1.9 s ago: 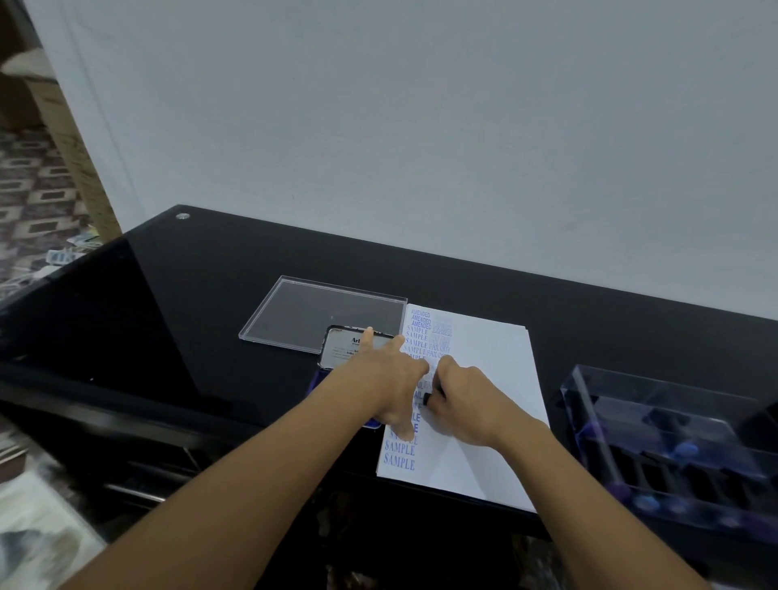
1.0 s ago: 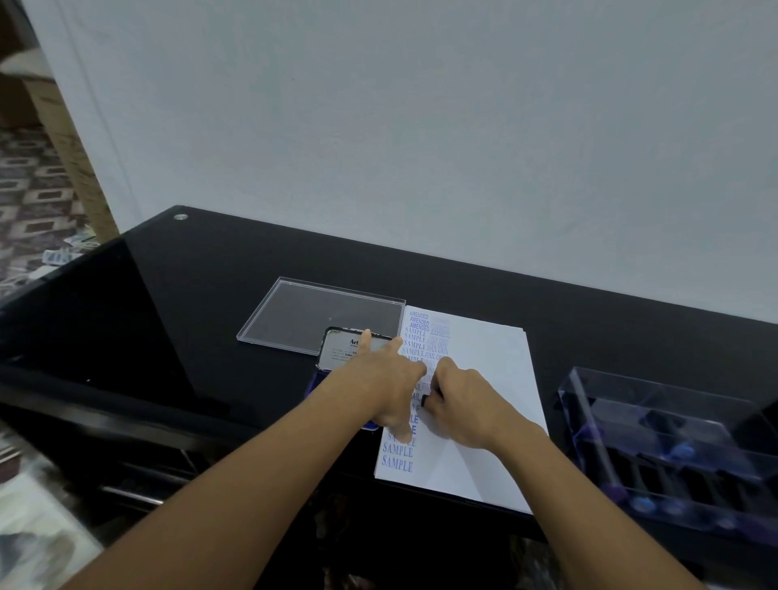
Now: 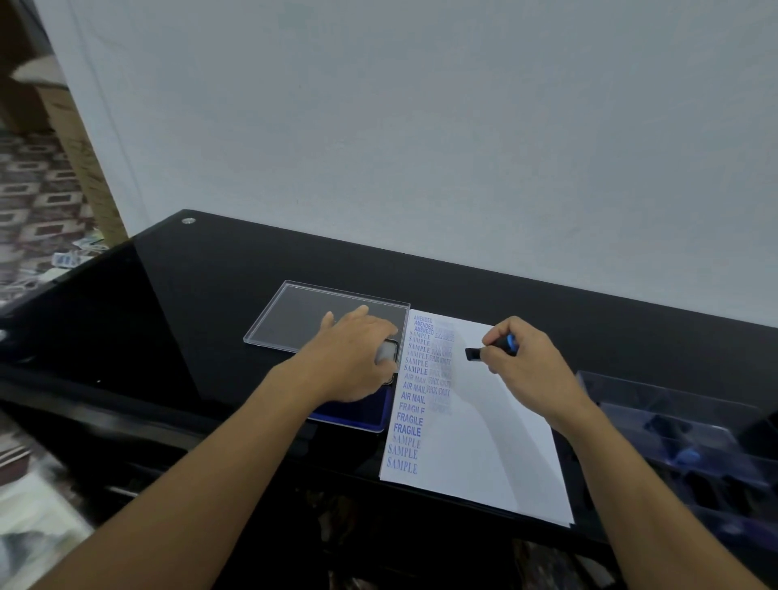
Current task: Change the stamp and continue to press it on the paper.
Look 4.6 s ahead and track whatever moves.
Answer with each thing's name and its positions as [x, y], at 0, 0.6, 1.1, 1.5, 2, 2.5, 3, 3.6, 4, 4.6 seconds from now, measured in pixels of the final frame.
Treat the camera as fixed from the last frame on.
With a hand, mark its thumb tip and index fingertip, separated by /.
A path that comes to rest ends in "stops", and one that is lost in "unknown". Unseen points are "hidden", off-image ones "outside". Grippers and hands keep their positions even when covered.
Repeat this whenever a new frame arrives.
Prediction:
black rubber stamp with blue-topped handle: [487, 350] [483, 354] [432, 350] [380, 353] [368, 373] hidden hidden hidden hidden hidden
left hand: [392, 358]/[396, 325] [385, 357]/[390, 334] [345, 351]/[345, 328] [305, 351]/[306, 329] [298, 379]/[292, 346] [300, 380]/[291, 347] [299, 378]/[293, 348] stops
right hand: [486, 348]/[487, 346] [485, 350]/[482, 351] [441, 330]/[433, 346] [378, 325]/[391, 346] [361, 374]/[371, 377] [354, 381]/[364, 385] [350, 378]/[358, 386] [359, 383]/[366, 388] [350, 377]/[360, 382] [353, 378]/[362, 381]

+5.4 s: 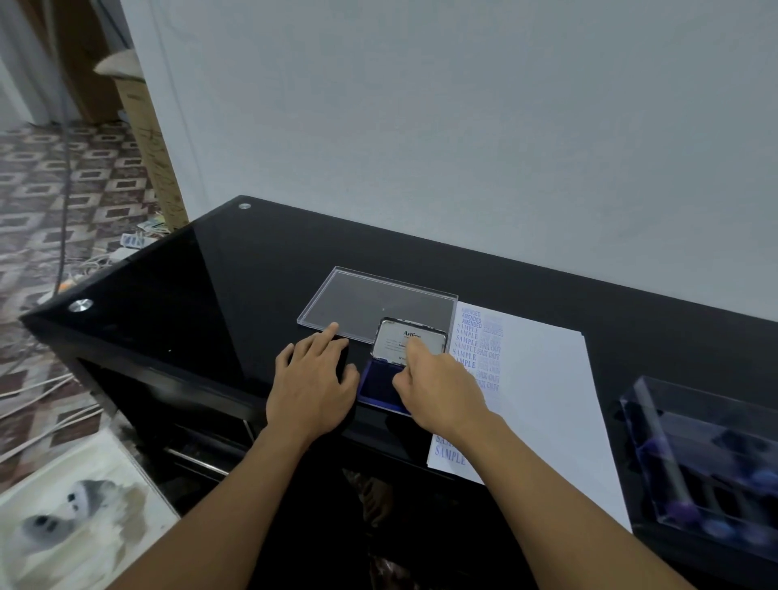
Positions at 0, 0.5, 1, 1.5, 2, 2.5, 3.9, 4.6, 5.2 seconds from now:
black rubber stamp with blue-topped handle: hidden hidden hidden hidden hidden hidden [504, 380] [497, 396] [492, 399]
left hand: [350, 362]/[344, 338] [350, 362]/[344, 338] [350, 362]/[344, 338] [349, 362]/[344, 338] [349, 362]/[343, 337] [350, 361]/[343, 335] [463, 416]/[466, 358] [468, 432]/[474, 376] [466, 436]/[472, 379]
right hand: [409, 366]/[417, 371] [407, 365]/[416, 369] [403, 362]/[411, 366] [404, 362]/[412, 369] [405, 363]/[414, 368] [405, 362]/[413, 367] [504, 376]/[510, 379] [489, 392]/[507, 397] [483, 397]/[496, 398]

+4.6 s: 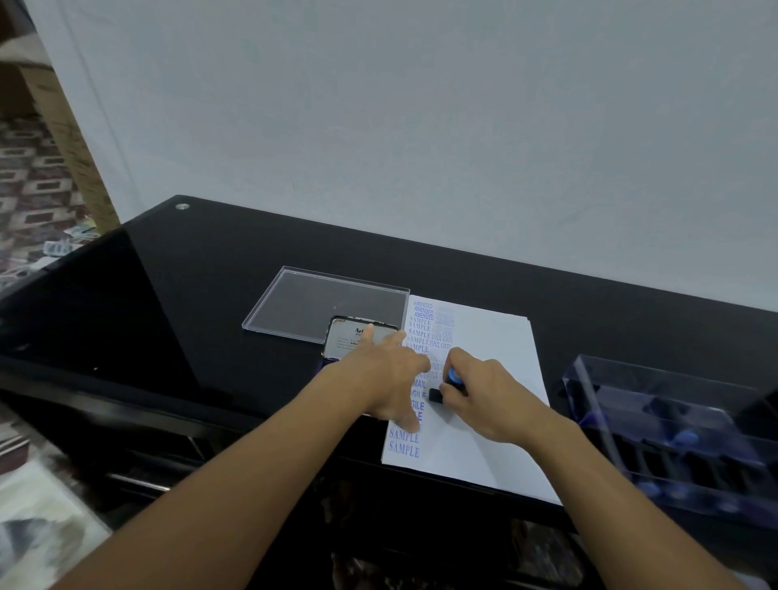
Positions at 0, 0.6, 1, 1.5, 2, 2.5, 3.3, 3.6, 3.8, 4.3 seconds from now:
left hand: [421, 424]/[426, 368] [420, 428]/[425, 371] [417, 438]/[418, 379] [418, 437]/[417, 381] [418, 437]/[415, 384] stops
right hand: [439, 383]/[456, 387] [434, 388]/[446, 388] [433, 384]/[443, 388] [429, 384]/[442, 385] stops

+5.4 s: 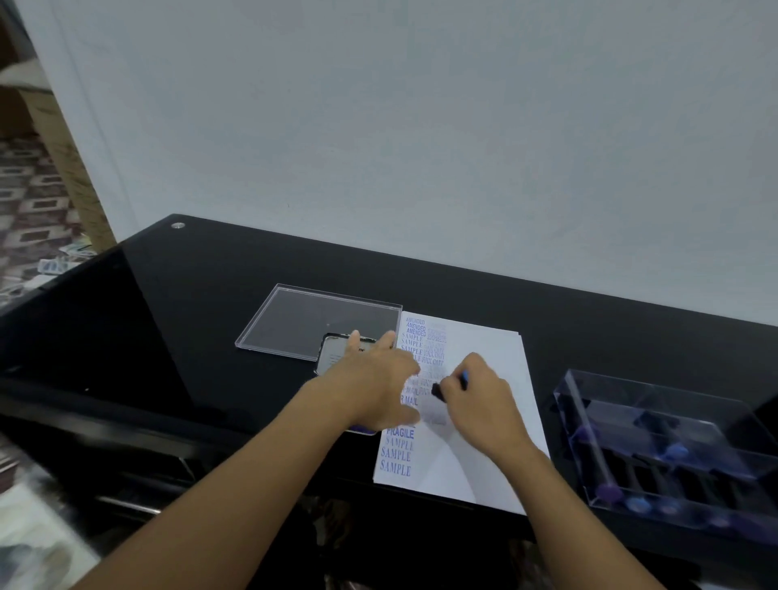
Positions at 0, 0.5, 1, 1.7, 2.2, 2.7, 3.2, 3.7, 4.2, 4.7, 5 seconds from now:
black rubber stamp with blue-topped handle: [450, 387] [470, 365] [454, 366] [368, 368] [325, 385] hidden hidden hidden hidden hidden hidden
left hand: [420, 412]/[415, 371] [373, 350]/[374, 323] [339, 351]/[338, 333] [287, 379]/[287, 349] [287, 381]/[287, 354] stops
right hand: [449, 375]/[458, 386] [477, 360]/[470, 366] [458, 352]/[459, 367] [349, 362]/[362, 378] [319, 384]/[327, 387] stops

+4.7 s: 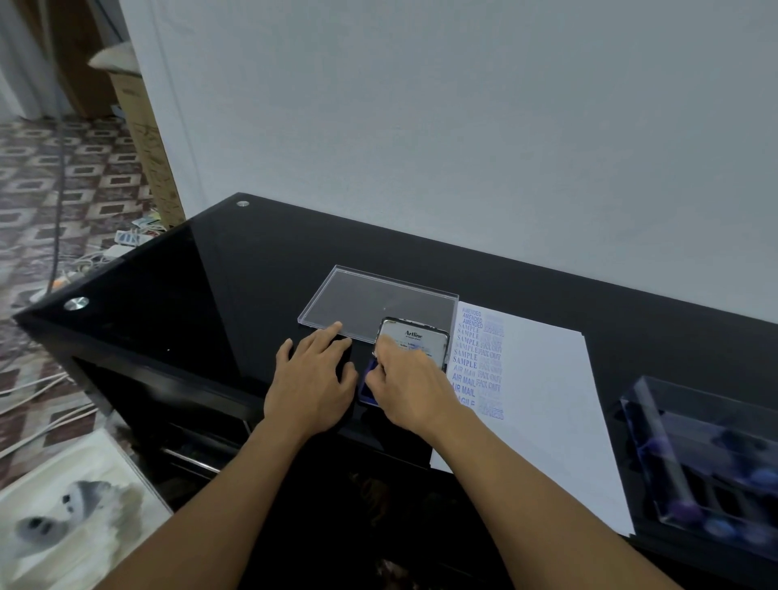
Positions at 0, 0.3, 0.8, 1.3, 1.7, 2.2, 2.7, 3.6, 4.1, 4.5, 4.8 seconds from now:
black rubber stamp with blue-topped handle: hidden hidden hidden hidden hidden hidden hidden [471, 350] [510, 405] [494, 407] [490, 411]
left hand: [349, 360]/[347, 337] [349, 360]/[346, 337] [349, 360]/[347, 336] [349, 360]/[347, 337] [349, 360]/[347, 336] [349, 360]/[347, 336] [349, 360]/[347, 337] [390, 352]/[392, 332] [472, 437]/[473, 388] [473, 441]/[466, 396] [472, 441]/[465, 396]
right hand: [378, 365]/[386, 368] [378, 367]/[385, 368] [379, 365]/[385, 368] [378, 365]/[384, 368] [379, 366]/[384, 368] [377, 365]/[384, 366] [378, 365]/[385, 367] [464, 340]/[471, 348] [504, 395]/[505, 402] [486, 401]/[497, 404] [479, 401]/[493, 406]

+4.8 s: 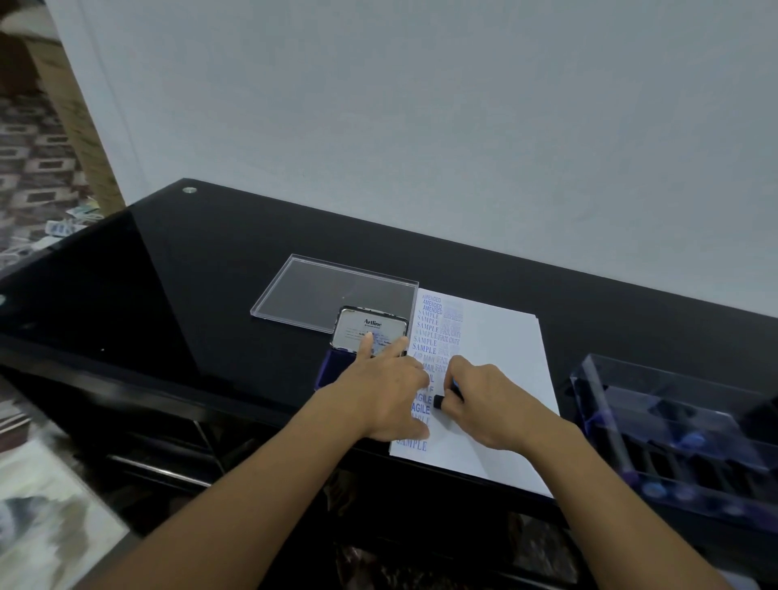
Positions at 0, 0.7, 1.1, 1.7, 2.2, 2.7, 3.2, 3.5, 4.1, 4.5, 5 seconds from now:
left hand: [431, 426]/[424, 382] [429, 450]/[420, 391] [428, 450]/[421, 391] [430, 449]/[422, 389] [429, 450]/[423, 388] [431, 451]/[423, 389] [430, 451]/[422, 389] [430, 451]/[422, 388] [421, 473]/[423, 387] [415, 470]/[424, 386] [418, 466]/[426, 379]
right hand: [437, 386]/[450, 391] [437, 384]/[449, 388] [438, 384]/[450, 389] [439, 382]/[451, 386] [433, 384]/[447, 391] [434, 383]/[447, 387] [436, 382]/[447, 386] [437, 384]/[448, 387] [435, 381]/[449, 384] [435, 382]/[450, 385] [452, 370]/[463, 379]

